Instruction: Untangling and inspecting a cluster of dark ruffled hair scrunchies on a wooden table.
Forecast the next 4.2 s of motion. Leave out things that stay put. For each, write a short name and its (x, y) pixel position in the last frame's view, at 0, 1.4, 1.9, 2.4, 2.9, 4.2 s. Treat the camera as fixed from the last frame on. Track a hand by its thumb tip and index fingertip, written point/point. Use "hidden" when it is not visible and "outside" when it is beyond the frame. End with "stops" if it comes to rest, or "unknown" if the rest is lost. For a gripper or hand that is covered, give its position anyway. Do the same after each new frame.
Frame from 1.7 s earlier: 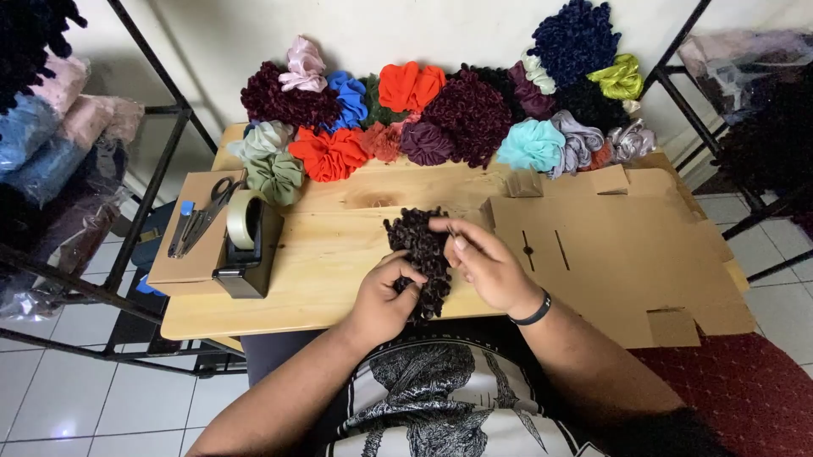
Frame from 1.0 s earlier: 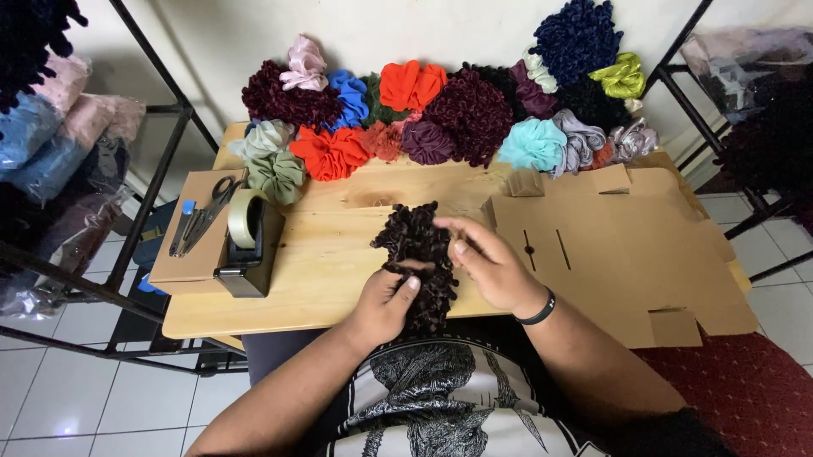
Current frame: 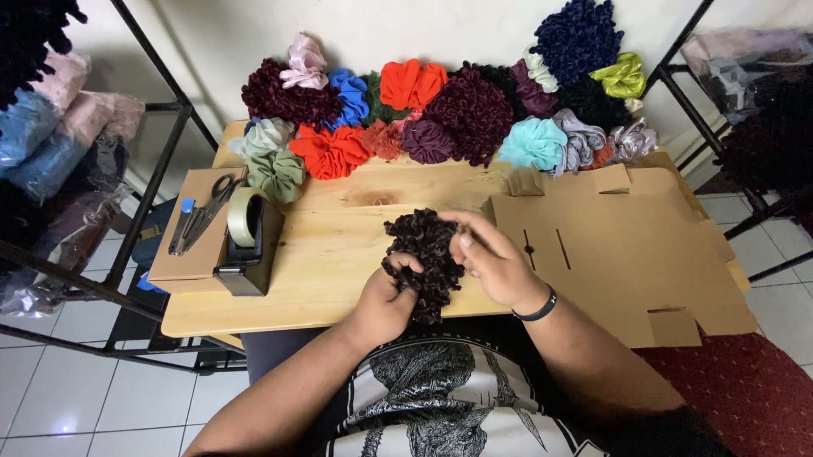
left hand: (408, 282)/(416, 267) (423, 282)/(414, 246) (406, 267)/(414, 237) (427, 281)/(414, 277) (420, 275)/(416, 243) (405, 273)/(424, 278)
right hand: (465, 238)/(443, 221) (458, 253)/(432, 230) (434, 286)/(426, 294) (440, 270)/(437, 286) (444, 269)/(440, 278) (447, 261)/(431, 259)

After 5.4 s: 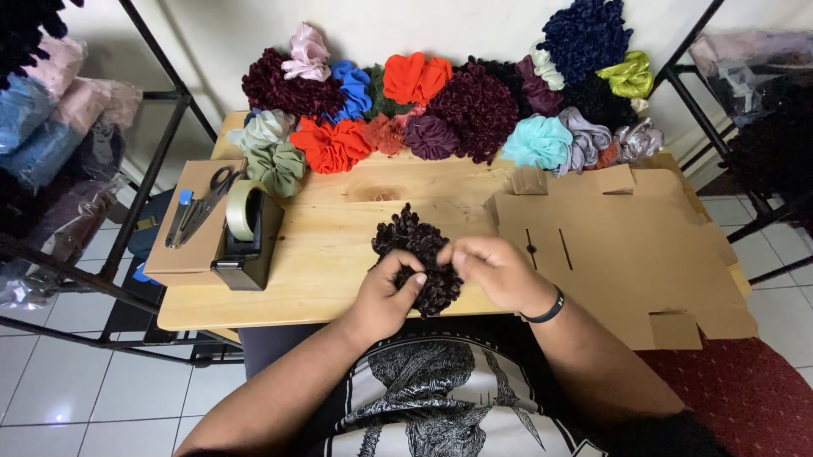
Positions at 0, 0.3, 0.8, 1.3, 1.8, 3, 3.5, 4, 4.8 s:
left hand: (420, 273)/(420, 269) (408, 274)/(426, 242) (412, 274)/(420, 286) (415, 274)/(411, 246) (423, 286)/(435, 287) (416, 272)/(417, 247) (417, 274)/(429, 267) (415, 266)/(416, 257) (416, 269)/(423, 263)
right hand: (456, 256)/(441, 262) (443, 273)/(426, 263) (446, 259)/(430, 262) (447, 259)/(427, 259) (447, 261)/(423, 245) (451, 259)/(434, 262) (454, 248)/(437, 241) (441, 271)/(427, 261) (455, 265)/(435, 267)

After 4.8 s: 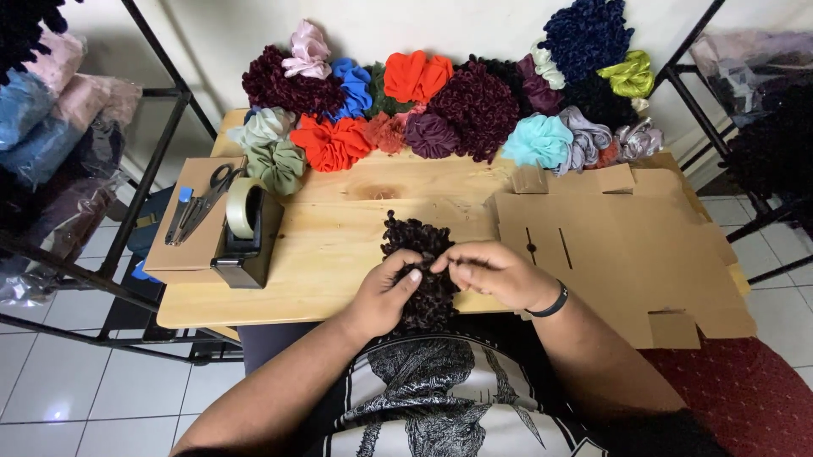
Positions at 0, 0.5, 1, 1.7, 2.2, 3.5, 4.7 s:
left hand: (418, 269)/(424, 263) (427, 293)/(425, 248) (427, 297)/(436, 278) (415, 290)/(431, 250) (422, 299)/(444, 280) (447, 297)/(420, 312) (436, 292)/(436, 272)
right hand: (457, 265)/(437, 267) (447, 270)/(431, 270) (457, 257)/(434, 256) (444, 282)/(417, 270) (453, 254)/(436, 240) (439, 261)/(423, 243) (451, 254)/(438, 268)

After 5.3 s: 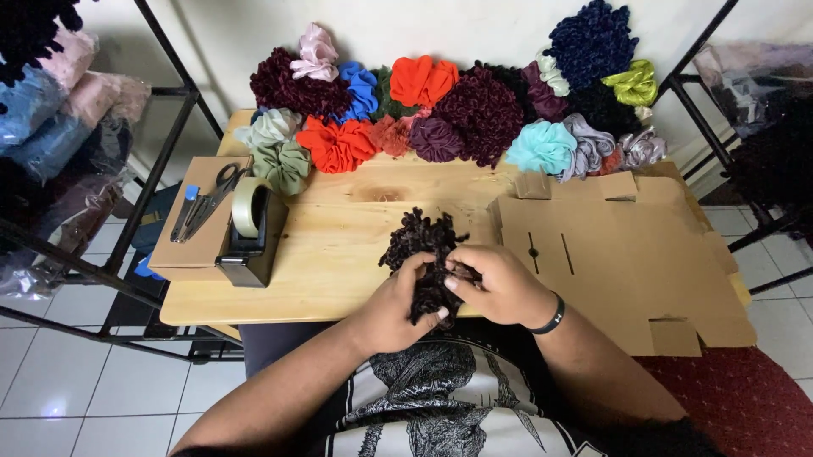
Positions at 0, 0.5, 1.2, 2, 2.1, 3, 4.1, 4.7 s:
left hand: (448, 311)/(438, 253) (441, 311)/(432, 271) (442, 313)/(444, 291) (436, 303)/(444, 267) (436, 305)/(447, 269) (433, 290)/(454, 270) (423, 279)/(420, 244) (432, 292)/(432, 278)
right hand: (447, 275)/(453, 276) (443, 261)/(432, 251) (448, 257)/(441, 277) (465, 249)/(451, 263) (470, 243)/(452, 253) (448, 255)/(439, 246) (431, 288)/(426, 290) (444, 258)/(428, 263)

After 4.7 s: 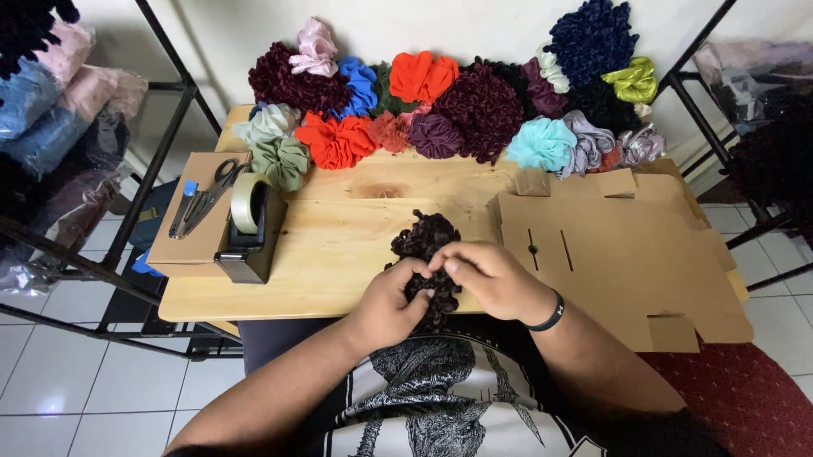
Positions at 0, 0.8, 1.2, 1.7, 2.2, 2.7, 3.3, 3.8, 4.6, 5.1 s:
dark brown ruffled scrunchie cluster: (428, 268) (418, 251) (420, 257) (423, 259) (415, 254) (415, 252) (415, 254) (406, 256) (414, 256) (395, 220)
left hand: (431, 289)/(431, 276) (433, 289)/(433, 245) (435, 294)/(442, 262) (421, 283)/(419, 270) (415, 279)/(428, 246) (414, 280)/(423, 266) (412, 291)/(429, 264) (418, 291)/(422, 261) (416, 278)/(406, 248) (404, 265)/(412, 239)
right hand: (444, 256)/(428, 261) (440, 283)/(428, 275) (455, 243)/(439, 248) (468, 245)/(448, 242) (454, 260)/(432, 241) (454, 257)/(439, 240) (467, 242)/(449, 227) (437, 273)/(421, 263) (448, 262)/(436, 270) (455, 242)/(436, 231)

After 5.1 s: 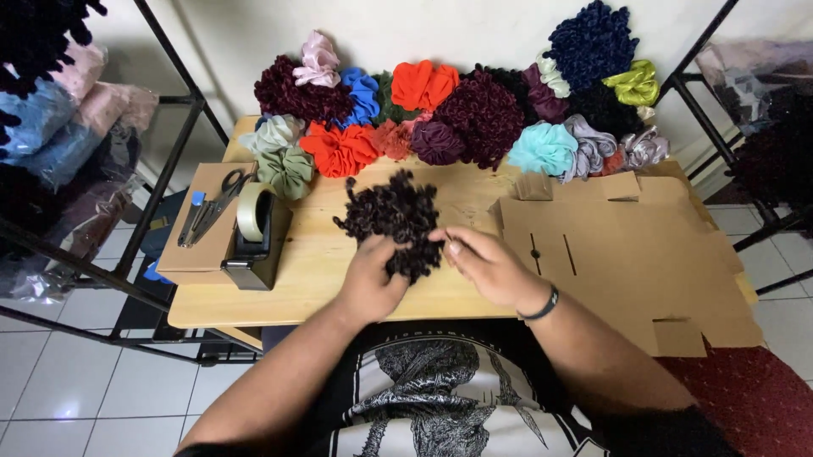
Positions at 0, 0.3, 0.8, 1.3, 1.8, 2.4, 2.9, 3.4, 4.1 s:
left hand: (404, 270)/(412, 244) (413, 235)/(404, 247) (410, 236)/(401, 255) (408, 249)/(403, 212) (412, 250)/(411, 226) (410, 241)/(417, 211) (404, 234)/(399, 242) (398, 251)/(405, 205) (420, 253)/(412, 246)
right hand: (453, 246)/(435, 235) (416, 234)/(403, 234) (435, 219)/(421, 209) (437, 213)/(425, 201) (437, 219)/(428, 231) (434, 223)/(422, 224) (433, 227)/(414, 224) (431, 228)/(412, 222) (425, 224)/(418, 225)

